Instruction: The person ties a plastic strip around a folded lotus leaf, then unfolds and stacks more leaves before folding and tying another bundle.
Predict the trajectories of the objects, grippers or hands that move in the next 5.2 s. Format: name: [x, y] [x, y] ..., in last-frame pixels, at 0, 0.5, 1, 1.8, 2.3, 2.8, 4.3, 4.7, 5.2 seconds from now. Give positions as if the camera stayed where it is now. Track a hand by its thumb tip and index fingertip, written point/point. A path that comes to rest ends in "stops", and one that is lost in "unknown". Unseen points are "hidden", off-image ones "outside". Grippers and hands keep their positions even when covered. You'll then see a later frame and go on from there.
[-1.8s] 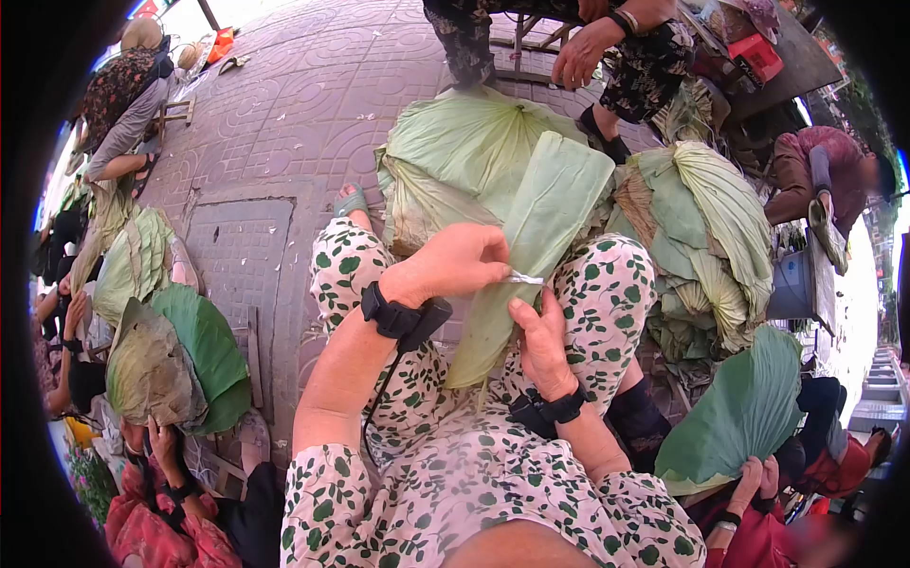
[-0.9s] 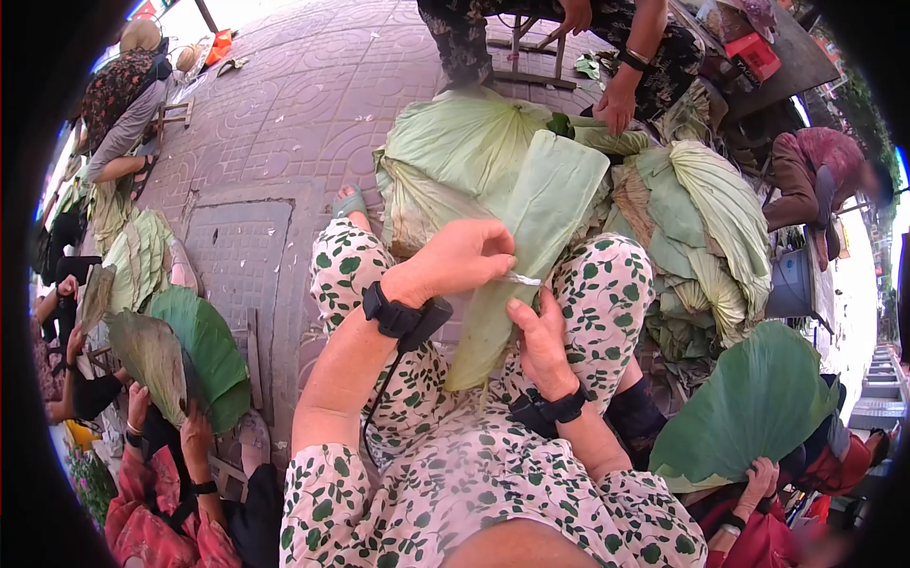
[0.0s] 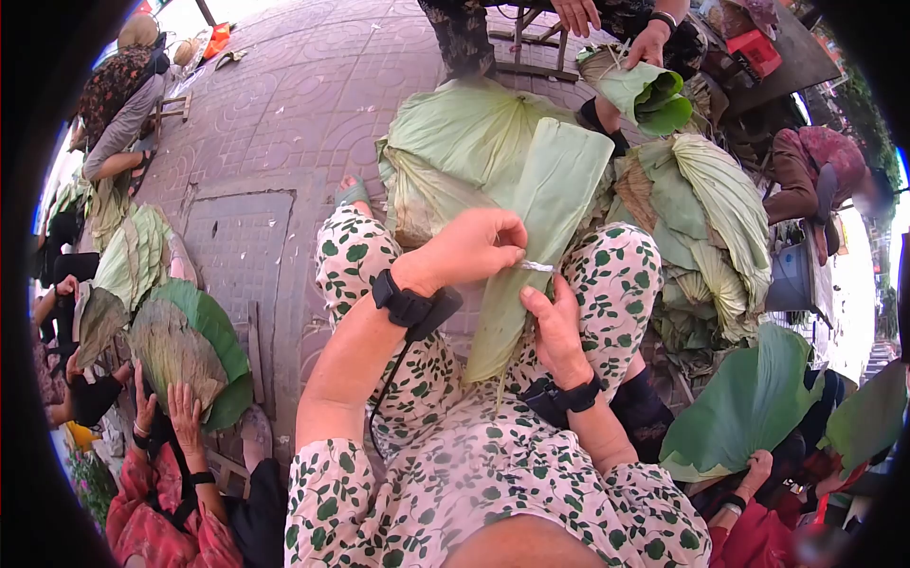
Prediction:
bundle of folded lotus leaves: [537, 234] [540, 236] [542, 236] [538, 236] [537, 236] [536, 237] [514, 244] [515, 243] [527, 240]
white plastic strip: [536, 266] [536, 267] [536, 266] [534, 265] [533, 266] [532, 266] hidden [517, 273] [526, 271]
right hand: [527, 290]/[527, 267] [529, 290]/[529, 267] [528, 289]/[530, 266] [527, 287]/[528, 265] [524, 288]/[527, 267] [522, 290]/[525, 269] [503, 296]/[508, 277] [502, 299]/[509, 276] [507, 293]/[515, 273]

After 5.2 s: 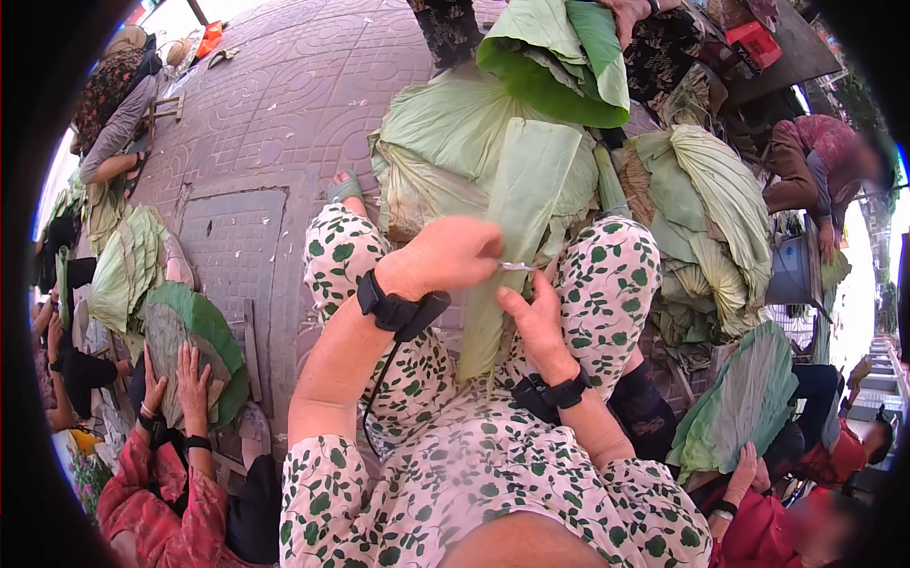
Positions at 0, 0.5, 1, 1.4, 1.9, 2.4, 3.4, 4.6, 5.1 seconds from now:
bundle of folded lotus leaves: [519, 234] [578, 209] [601, 206] [587, 188] [515, 172] [537, 175] [555, 184] [547, 186] [546, 187]
white plastic strip: [518, 267] [555, 252] [581, 242] [553, 238] [512, 218] [533, 221] [618, 288] [611, 297] [610, 304]
left hand: [488, 264]/[486, 251] [514, 239]/[504, 207] [532, 255]/[533, 225] [519, 242]/[506, 235] [444, 171]/[451, 185] [402, 147]/[419, 150] [513, 209]/[500, 180] unknown
right hand: [499, 290]/[508, 268] [554, 278]/[554, 248] [585, 280]/[582, 236] [557, 277]/[565, 230] [541, 265]/[547, 220] [560, 268]/[561, 220] [571, 270]/[562, 224] [559, 284]/[566, 236] [559, 291]/[570, 242]

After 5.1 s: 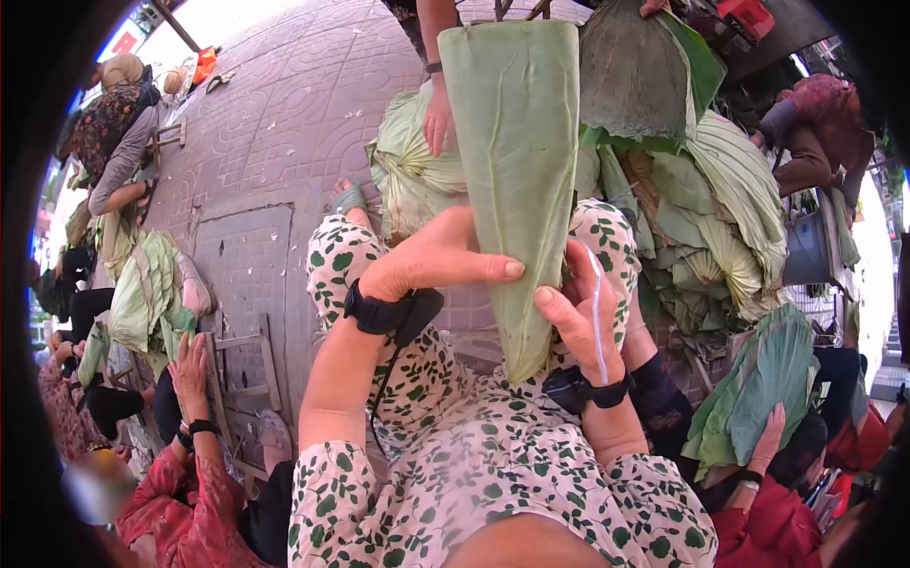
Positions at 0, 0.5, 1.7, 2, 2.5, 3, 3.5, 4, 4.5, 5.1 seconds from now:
bundle of folded lotus leaves: [518, 185] [527, 191] [469, 241] [486, 229] [487, 246] [463, 270] [484, 251] [477, 260] [528, 247] [493, 266]
white plastic strip: [597, 301] [599, 305] [552, 330] [565, 322] [534, 350] [545, 331] [611, 305] [567, 328] [555, 337] [540, 349]
left hand: [523, 273]/[525, 227] [528, 269]/[524, 226] [485, 297]/[482, 265] [497, 302]/[464, 249] [514, 321]/[489, 263] [417, 315]/[454, 277] [464, 313]/[471, 273] [458, 315]/[472, 274] [495, 322]/[484, 269] [510, 384]/[500, 299]
right hand: [540, 292]/[553, 239] [543, 289]/[554, 235] [510, 313]/[523, 256] [511, 309]/[525, 253] [491, 345]/[524, 280] [530, 307]/[533, 267] [565, 303]/[582, 251] [525, 342]/[556, 283] [622, 302]/[620, 274] [535, 379]/[537, 331]

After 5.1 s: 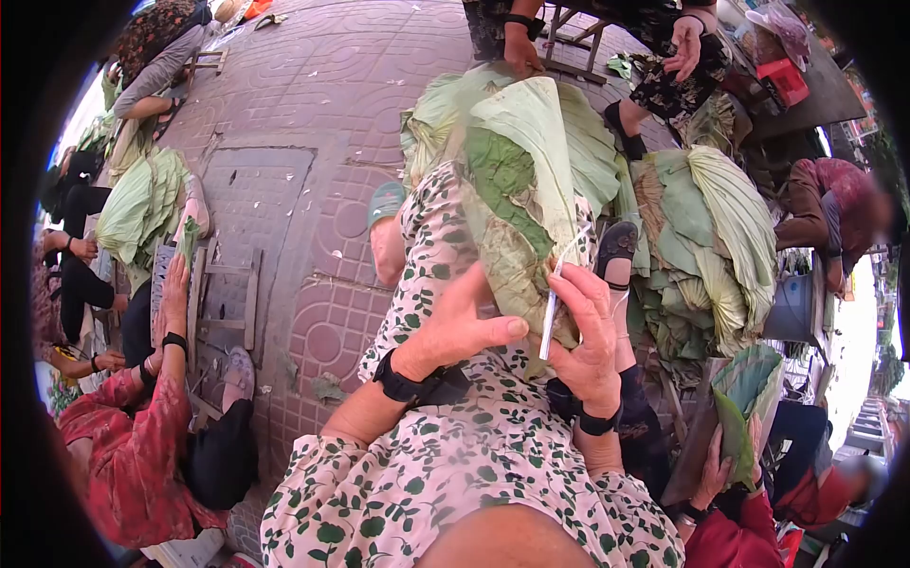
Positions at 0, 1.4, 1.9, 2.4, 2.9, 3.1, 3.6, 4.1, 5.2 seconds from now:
bundle of folded lotus leaves: [526, 213] [515, 212] [542, 217] [542, 219] [556, 217] [561, 217] stops
left hand: [524, 321]/[522, 249] [475, 275]/[507, 265] [409, 232]/[442, 218] [406, 237]/[439, 217] [437, 265]/[462, 232] [455, 267]/[479, 246] [466, 267]/[489, 252] [474, 274]/[497, 256] [478, 275]/[501, 258]
right hand: [539, 334]/[555, 279] [569, 318]/[573, 269] [610, 287]/[606, 276] [606, 292]/[603, 281] [606, 292]/[603, 277] [606, 289]/[604, 274] [605, 288]/[605, 272] stops

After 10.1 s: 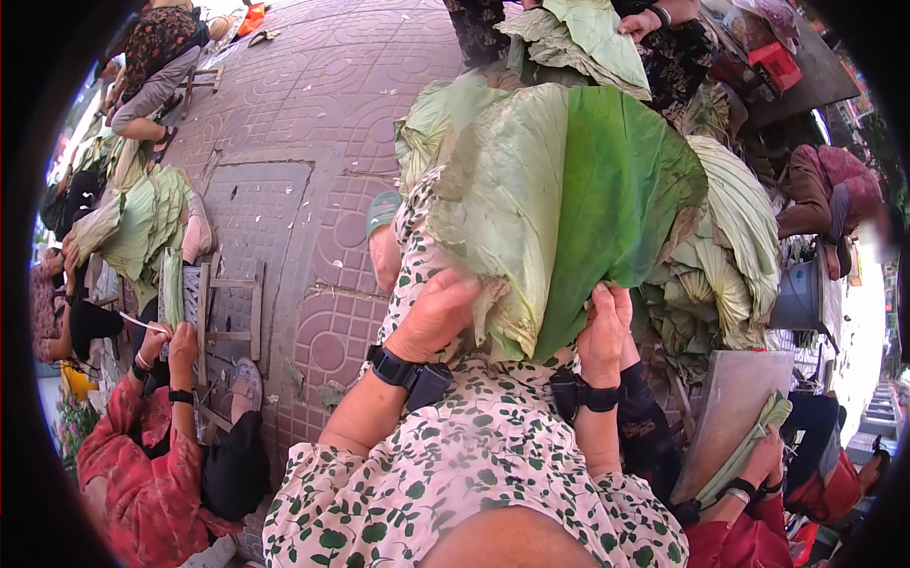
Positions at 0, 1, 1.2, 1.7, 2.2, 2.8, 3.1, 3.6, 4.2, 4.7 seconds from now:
bundle of folded lotus leaves: [559, 216] [559, 218] [559, 217] [561, 218] [562, 213] [557, 204] [552, 199] stops
right hand: [600, 286]/[598, 270] [600, 284]/[599, 271] [600, 285]/[598, 273] [600, 287]/[601, 269] [597, 292]/[596, 270] [591, 283]/[593, 258] [587, 277]/[587, 256] stops

